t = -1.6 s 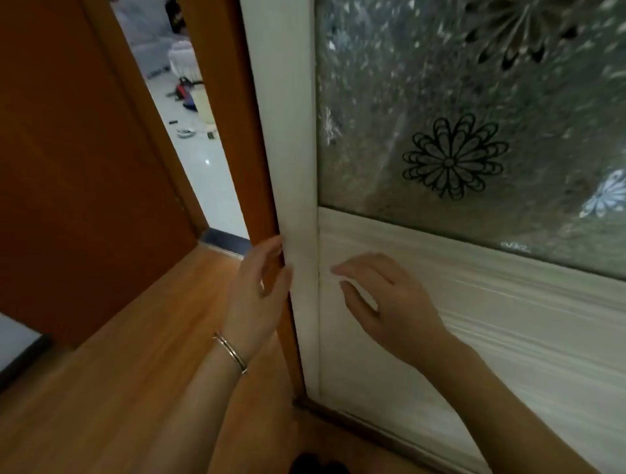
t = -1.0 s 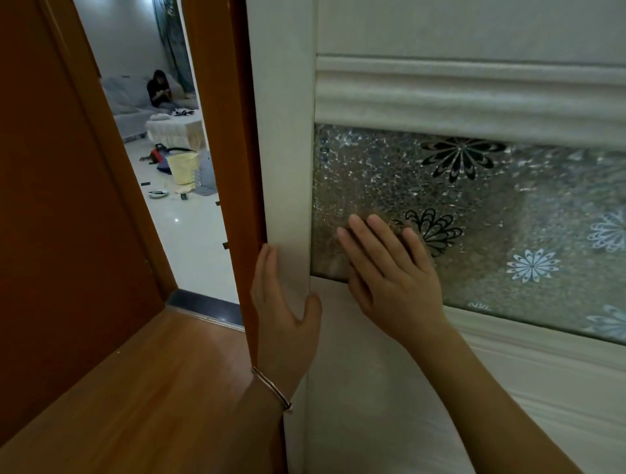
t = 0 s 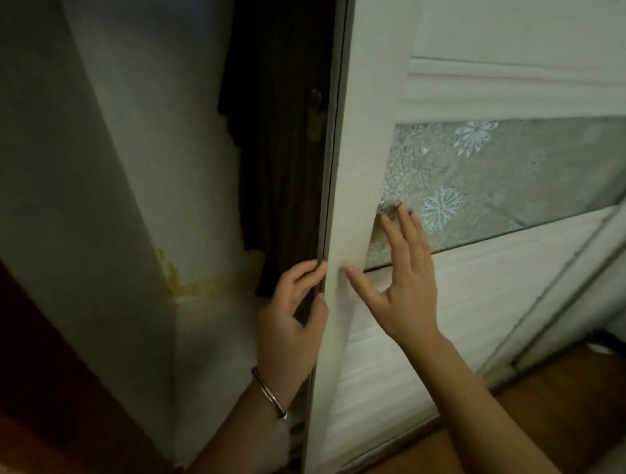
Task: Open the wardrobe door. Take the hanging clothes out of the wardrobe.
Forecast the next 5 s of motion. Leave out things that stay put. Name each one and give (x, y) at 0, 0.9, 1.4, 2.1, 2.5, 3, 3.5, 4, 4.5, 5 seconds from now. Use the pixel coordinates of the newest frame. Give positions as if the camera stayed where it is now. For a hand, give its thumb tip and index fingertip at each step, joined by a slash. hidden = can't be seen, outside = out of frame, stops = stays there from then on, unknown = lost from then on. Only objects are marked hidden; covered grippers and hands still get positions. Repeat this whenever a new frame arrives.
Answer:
white sliding wardrobe door: (460, 205) (614, 156) outside (618, 189) (618, 189) hidden hidden hidden hidden hidden
gray shirt on blue hanger: (279, 137) (279, 137) (279, 137) (279, 137) (279, 137) (279, 137) (339, 56) (314, 36) (246, 14) (206, 4)
navy pants on purple hanger: hidden hidden hidden hidden (422, 54) (422, 54) (422, 54) (389, 12) outside outside
left hand: (330, 296)/(328, 264) (498, 245)/(497, 222) (534, 234)/(534, 217) (473, 276)/(483, 270) (366, 314)/(375, 304) (316, 79)/(324, 61) outside outside outside outside
right hand: (348, 256)/(386, 212) (511, 219)/(542, 176) (534, 209)/(564, 178) (518, 259)/(527, 249) (443, 270)/(433, 256) (440, 25)/outside outside outside outside outside

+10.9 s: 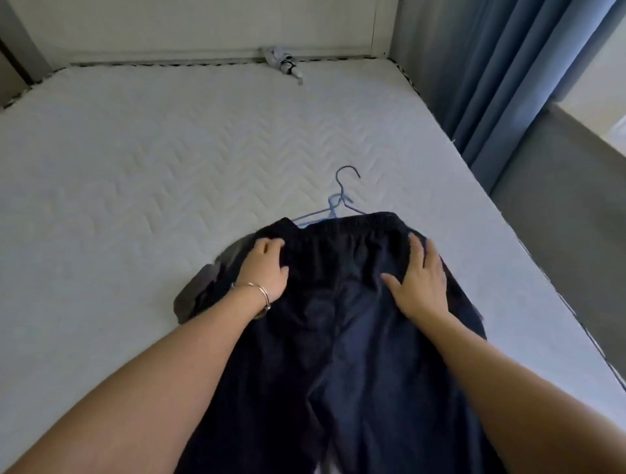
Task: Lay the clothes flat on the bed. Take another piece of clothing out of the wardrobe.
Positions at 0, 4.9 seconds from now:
right hand: (384, 271)/(415, 233) outside

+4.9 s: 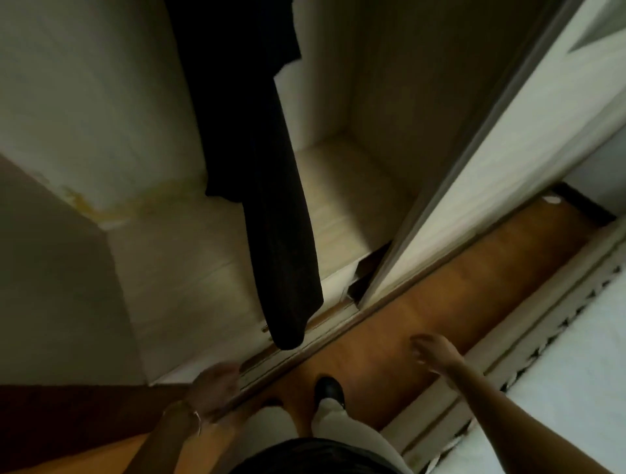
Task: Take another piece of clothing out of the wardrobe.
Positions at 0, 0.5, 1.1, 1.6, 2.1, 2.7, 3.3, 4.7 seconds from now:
black Li-Ning T-shirt on blue hanger: (254, 59) (254, 59) outside outside outside outside outside hidden
black pants on purple hanger: (279, 235) (279, 235) outside hidden hidden hidden hidden hidden
right hand: (410, 341)/(405, 340) outside unknown

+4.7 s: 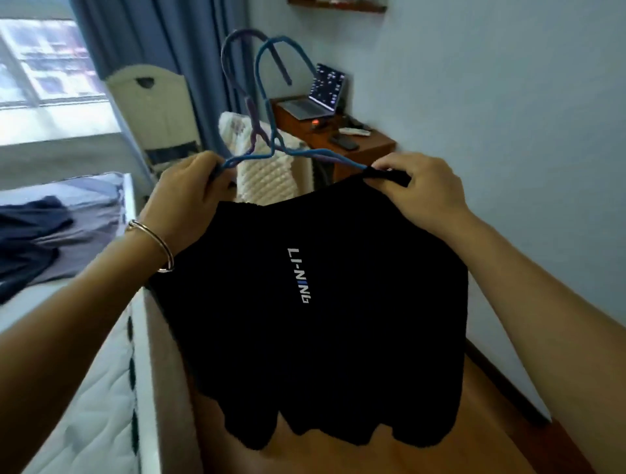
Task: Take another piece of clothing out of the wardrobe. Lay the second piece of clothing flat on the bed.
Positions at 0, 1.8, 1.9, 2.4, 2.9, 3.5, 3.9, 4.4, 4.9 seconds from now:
black Li-Ning T-shirt on blue hanger: (323, 303) outside outside outside outside outside outside outside outside
black pants on purple hanger: (333, 425) outside outside outside outside outside stops
left hand: (228, 169)/(218, 170) outside outside outside outside outside outside outside outside
right hand: (368, 172)/(363, 165) outside outside outside outside outside outside outside outside

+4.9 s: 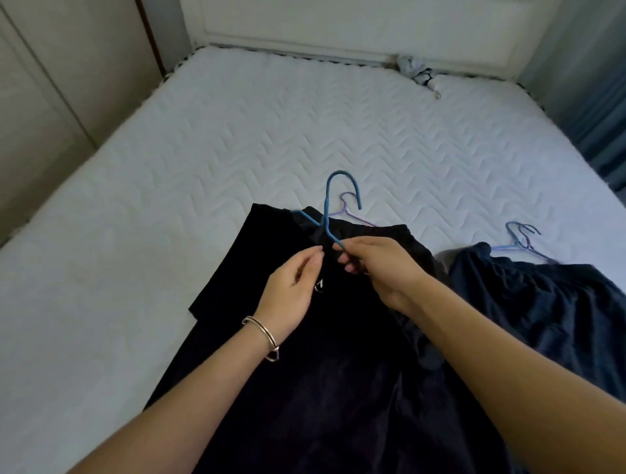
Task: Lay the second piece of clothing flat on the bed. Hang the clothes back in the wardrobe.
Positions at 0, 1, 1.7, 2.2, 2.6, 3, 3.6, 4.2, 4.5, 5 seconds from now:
black Li-Ning T-shirt on blue hanger: (313, 352) hidden hidden hidden hidden hidden hidden hidden outside outside

